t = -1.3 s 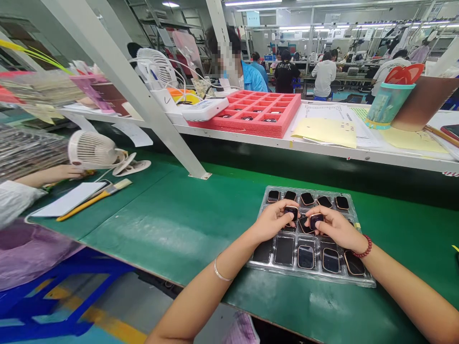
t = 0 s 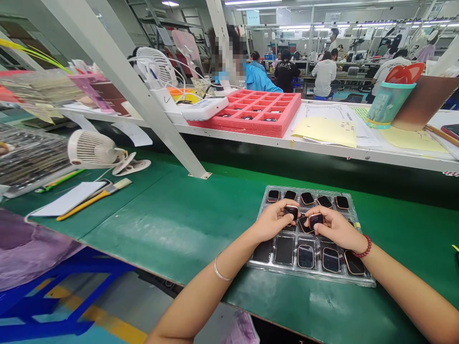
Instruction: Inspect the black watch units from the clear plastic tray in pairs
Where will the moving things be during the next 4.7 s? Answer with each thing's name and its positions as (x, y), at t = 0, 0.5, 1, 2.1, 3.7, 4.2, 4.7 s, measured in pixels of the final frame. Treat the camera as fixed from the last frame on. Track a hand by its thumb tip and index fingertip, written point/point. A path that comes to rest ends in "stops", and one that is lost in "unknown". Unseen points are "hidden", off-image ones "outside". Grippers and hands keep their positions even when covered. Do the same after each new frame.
black watch unit with rose-gold rim: (291, 213) (291, 213) (291, 213) (292, 213) hidden (294, 220) (303, 224)
black watch unit with rose-gold rim: (316, 221) (316, 221) (316, 221) (315, 221) (317, 221) (420, 330) (419, 311)
right hand: (313, 227)/(305, 218) (313, 226)/(306, 218) (313, 226)/(305, 218) (313, 225)/(305, 218) (316, 217)/(305, 211) outside/(376, 290) (455, 327)/(375, 282)

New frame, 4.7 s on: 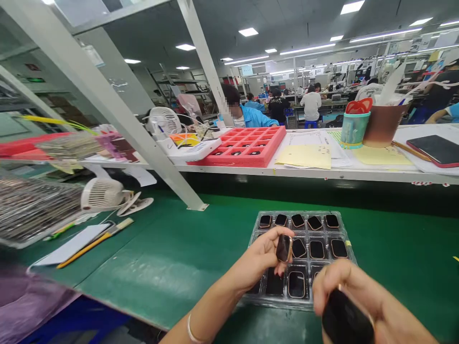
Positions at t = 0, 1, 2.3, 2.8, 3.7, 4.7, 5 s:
black watch unit with rose-gold rim: (283, 248) (282, 242) hidden (274, 238) (280, 237) (279, 240) (278, 241)
black watch unit with rose-gold rim: (347, 319) (312, 236) (305, 238) (326, 267) (312, 239) (330, 244) (336, 246)
left hand: (282, 265)/(294, 238) (286, 248)/(289, 233) unknown
right hand: (362, 327)/(323, 297) (305, 240)/(301, 232) (308, 231)/(299, 225) (341, 268)/(319, 251) (311, 240)/(300, 223) unknown

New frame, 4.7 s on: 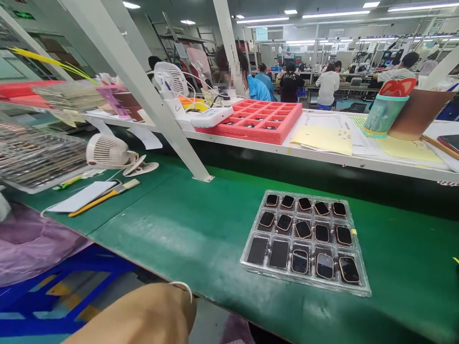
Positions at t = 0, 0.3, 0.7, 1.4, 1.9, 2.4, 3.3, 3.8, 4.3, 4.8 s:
black watch unit with rose-gold rim: (346, 231) (354, 233) (319, 223) (317, 223) (316, 217) (316, 214) (311, 224) (310, 224) (310, 225) hidden

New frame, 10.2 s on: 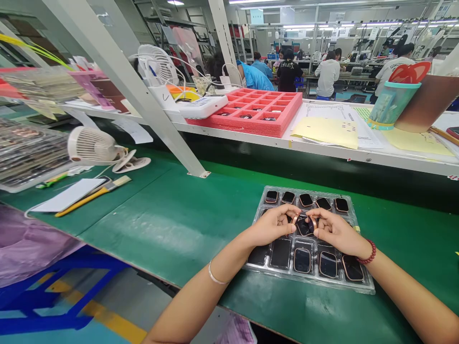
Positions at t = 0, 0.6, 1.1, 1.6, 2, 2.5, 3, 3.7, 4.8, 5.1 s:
left hand: (299, 229)/(301, 213) (299, 229)/(302, 214) (299, 229)/(302, 214) (298, 225)/(301, 211) (296, 224)/(299, 207) (295, 216)/(300, 201) (295, 222)/(300, 205) (297, 224)/(300, 210) (296, 218)/(299, 207) (295, 222)/(299, 207)
right hand: (313, 231)/(306, 217) (312, 231)/(305, 217) (312, 232)/(305, 218) (312, 231)/(305, 216) (316, 223)/(307, 210) (317, 222)/(309, 207) (315, 226)/(309, 212) (315, 226)/(310, 212) (318, 219)/(310, 206) (318, 220)/(309, 207)

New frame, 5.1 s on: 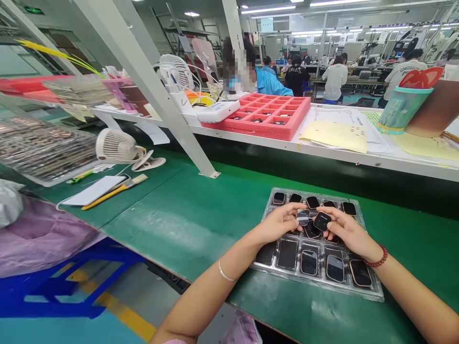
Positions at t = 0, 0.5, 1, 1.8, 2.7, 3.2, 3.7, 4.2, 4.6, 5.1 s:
black watch unit with rose-gold rim: (303, 218) (296, 216) (295, 218) (266, 247) stops
black watch unit with rose-gold rim: (322, 221) (326, 225) (325, 227) hidden (288, 256) stops
black watch unit with rose-gold rim: (309, 263) (309, 263) (309, 263) (309, 263) (306, 218) (304, 222) (306, 211) (308, 213) (304, 213) (304, 215)
black watch unit with rose-gold rim: (335, 269) (335, 269) (335, 269) (335, 269) (330, 221) (326, 221) (326, 214) (323, 215) (326, 218) (329, 219)
left hand: (303, 224)/(307, 209) (302, 223)/(305, 206) (298, 220)/(303, 214) (305, 262)/(309, 252) (316, 225)/(315, 212) (312, 219)/(314, 215) (308, 212)/(311, 199) (311, 216)/(312, 203) (308, 213)/(312, 205) (306, 222)/(312, 210)
right hand: (325, 223)/(317, 210) (325, 229)/(316, 215) (324, 229)/(318, 219) (331, 263)/(332, 263) (326, 213)/(322, 214) (324, 217)/(319, 214) (328, 216)/(321, 200) (325, 218)/(319, 205) (326, 220)/(318, 205) (327, 218)/(319, 210)

